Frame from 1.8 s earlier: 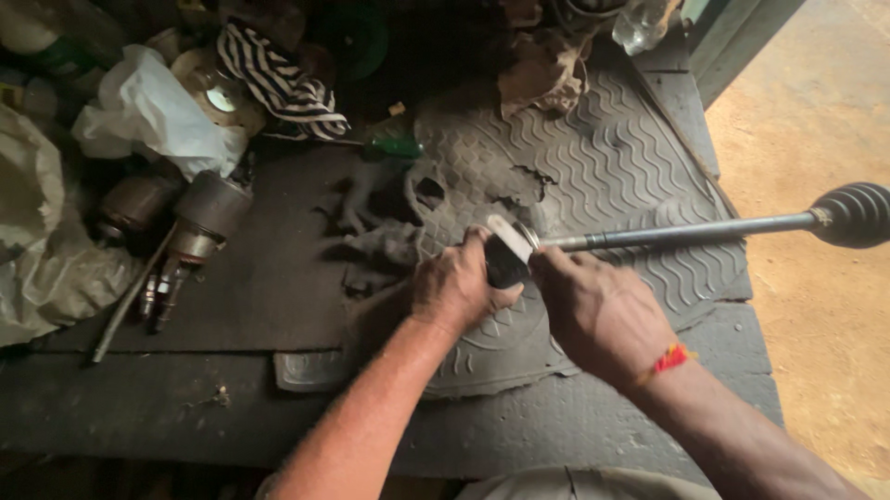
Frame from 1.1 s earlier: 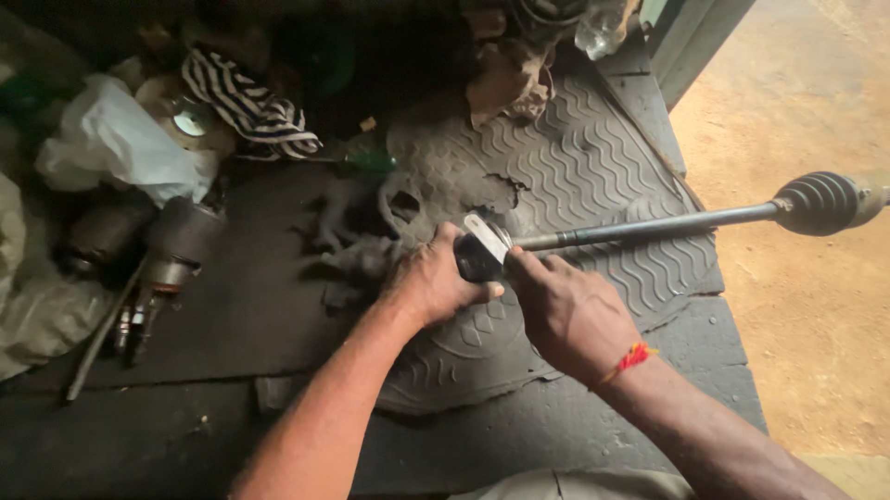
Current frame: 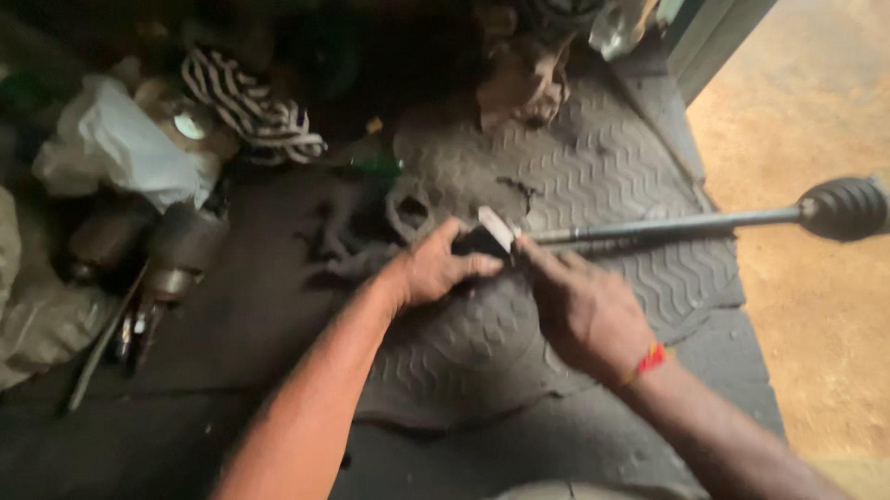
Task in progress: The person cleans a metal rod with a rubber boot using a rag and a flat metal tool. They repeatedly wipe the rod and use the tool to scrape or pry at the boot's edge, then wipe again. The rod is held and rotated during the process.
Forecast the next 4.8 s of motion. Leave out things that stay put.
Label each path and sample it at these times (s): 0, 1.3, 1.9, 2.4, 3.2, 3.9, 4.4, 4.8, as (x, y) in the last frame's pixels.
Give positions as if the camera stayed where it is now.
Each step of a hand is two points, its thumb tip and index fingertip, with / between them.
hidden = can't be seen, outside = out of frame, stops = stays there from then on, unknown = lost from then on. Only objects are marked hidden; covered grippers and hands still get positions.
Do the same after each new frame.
metal axle rod with rubber boot: (661, 225) (654, 220) (651, 215) (638, 212) (634, 214) (633, 216) (646, 216) (647, 223)
flat metal blade: (499, 232) (497, 219) (520, 255) (504, 241) (470, 276) (452, 257) (570, 285) (656, 309)
left hand: (494, 265)/(484, 241) (499, 272)/(474, 228) (481, 230)/(475, 230) (475, 223)/(480, 238) (463, 210)/(483, 250) (445, 189)/(483, 233) (498, 274)/(463, 230) (498, 298)/(464, 242)
right hand: (534, 288)/(514, 240) (532, 279)/(515, 229) (559, 316)/(540, 271) (533, 295)/(517, 247) (533, 328)/(504, 280) (489, 319)/(467, 278) (599, 342)/(577, 294) (500, 304)/(493, 276)

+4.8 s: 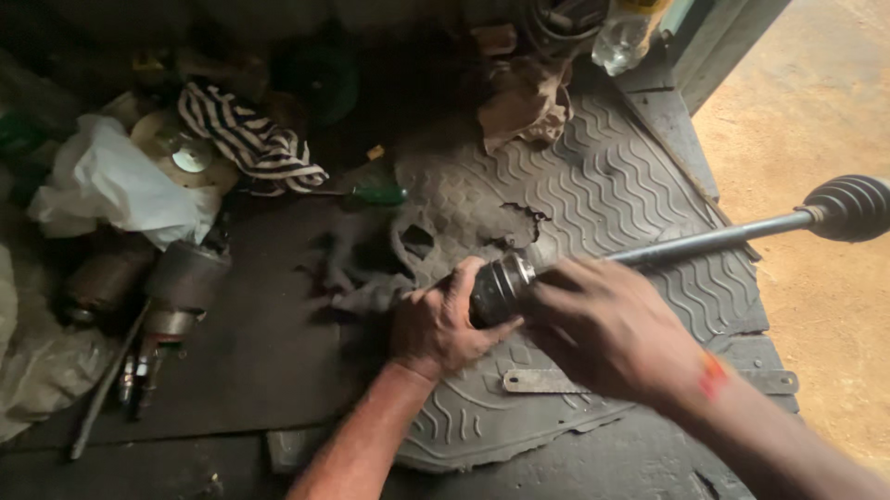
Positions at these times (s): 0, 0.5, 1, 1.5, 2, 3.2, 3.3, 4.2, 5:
metal axle rod with rubber boot: (670, 247) (670, 251) (685, 252) (690, 239) (681, 240) (675, 242) (676, 238) (677, 227) (672, 216)
dark gray rag: (373, 264) (372, 258) (705, 317) (688, 323) (698, 316) (566, 306) (576, 299) (621, 317) (620, 316)
left hand: (517, 325)/(479, 266) (509, 335)/(485, 262) (493, 335)/(498, 259) (528, 307)/(514, 244) (522, 305)/(511, 242) (524, 304)/(510, 242) (524, 303)/(509, 239) (521, 308)/(509, 238) (522, 295)/(505, 232)
right hand: (524, 337)/(515, 308) (408, 241)/(416, 234) (725, 283)/(717, 267) (689, 322)/(693, 308) (711, 320)/(731, 282) (564, 313)/(559, 292) (592, 307)/(589, 283) (652, 293)/(647, 279) (660, 290)/(654, 279)

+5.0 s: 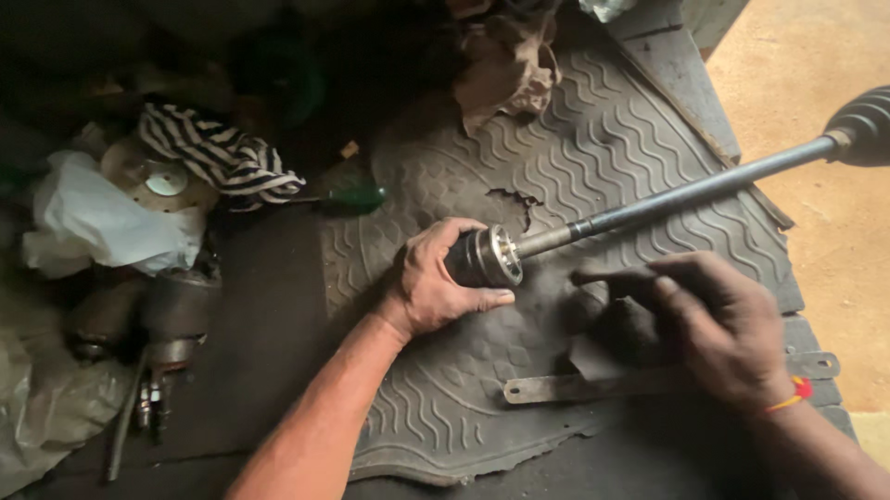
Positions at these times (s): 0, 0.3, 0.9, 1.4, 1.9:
dark gray rag: (619, 319) (621, 301) (532, 258) (544, 266) (629, 296)
right hand: (667, 283)/(660, 269) (635, 241)/(628, 238) (540, 280)/(506, 234) (526, 400)/(523, 278) (667, 256)/(644, 226)

